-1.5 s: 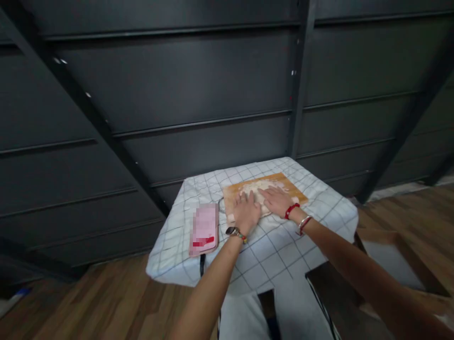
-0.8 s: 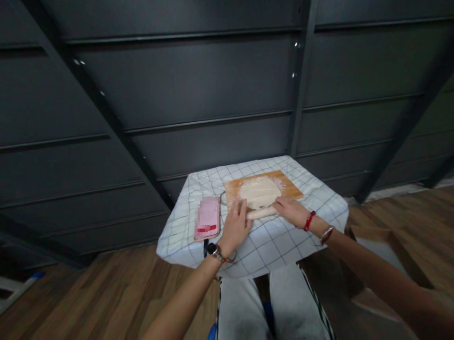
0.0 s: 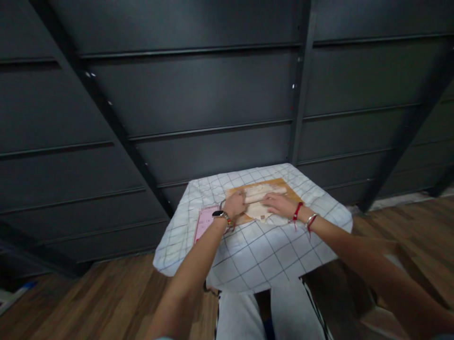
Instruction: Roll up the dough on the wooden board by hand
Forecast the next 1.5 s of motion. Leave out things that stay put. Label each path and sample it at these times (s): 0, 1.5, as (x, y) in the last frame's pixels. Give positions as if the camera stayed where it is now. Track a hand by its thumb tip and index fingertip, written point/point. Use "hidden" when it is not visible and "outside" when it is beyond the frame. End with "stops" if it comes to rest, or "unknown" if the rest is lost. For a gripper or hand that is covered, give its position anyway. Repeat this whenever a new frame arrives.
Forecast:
left hand: (246, 204)/(247, 197) (250, 195)/(245, 192)
right hand: (267, 208)/(261, 205) (273, 219)/(270, 218)

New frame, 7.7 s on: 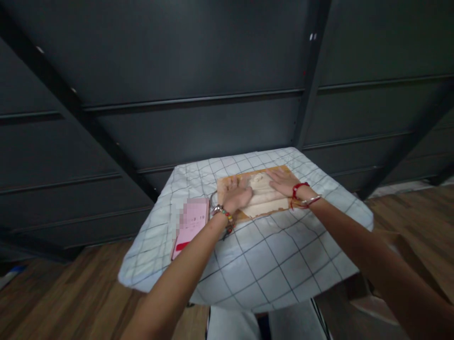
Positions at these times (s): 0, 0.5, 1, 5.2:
wooden rolling pin: (261, 196) (262, 199) (266, 207) (263, 203)
left hand: (250, 191)/(247, 180) (252, 190)/(248, 180) (257, 197)/(254, 183) (251, 193)/(249, 180)

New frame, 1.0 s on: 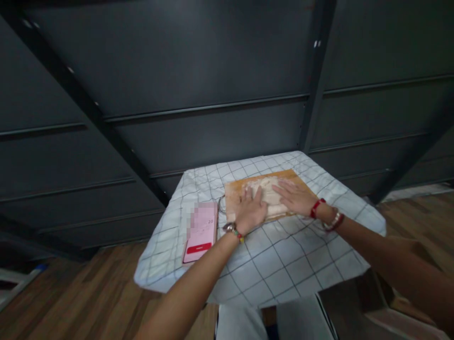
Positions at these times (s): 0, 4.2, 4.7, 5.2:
wooden rolling pin: (272, 210) (269, 205) (266, 200) (271, 212)

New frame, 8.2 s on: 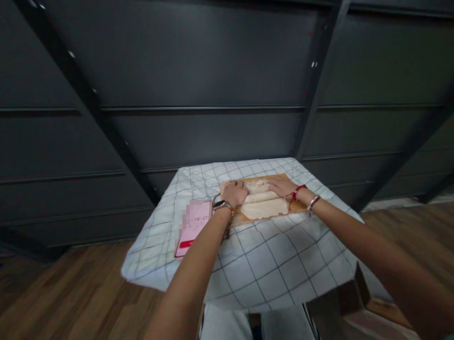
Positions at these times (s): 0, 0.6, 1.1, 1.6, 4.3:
wooden rolling pin: (259, 196) (265, 201) (267, 206) (267, 209) (271, 210)
left hand: (246, 190)/(247, 187) (249, 193)/(250, 186) (250, 198)/(253, 186) (250, 206)/(253, 190) (256, 210)/(255, 197)

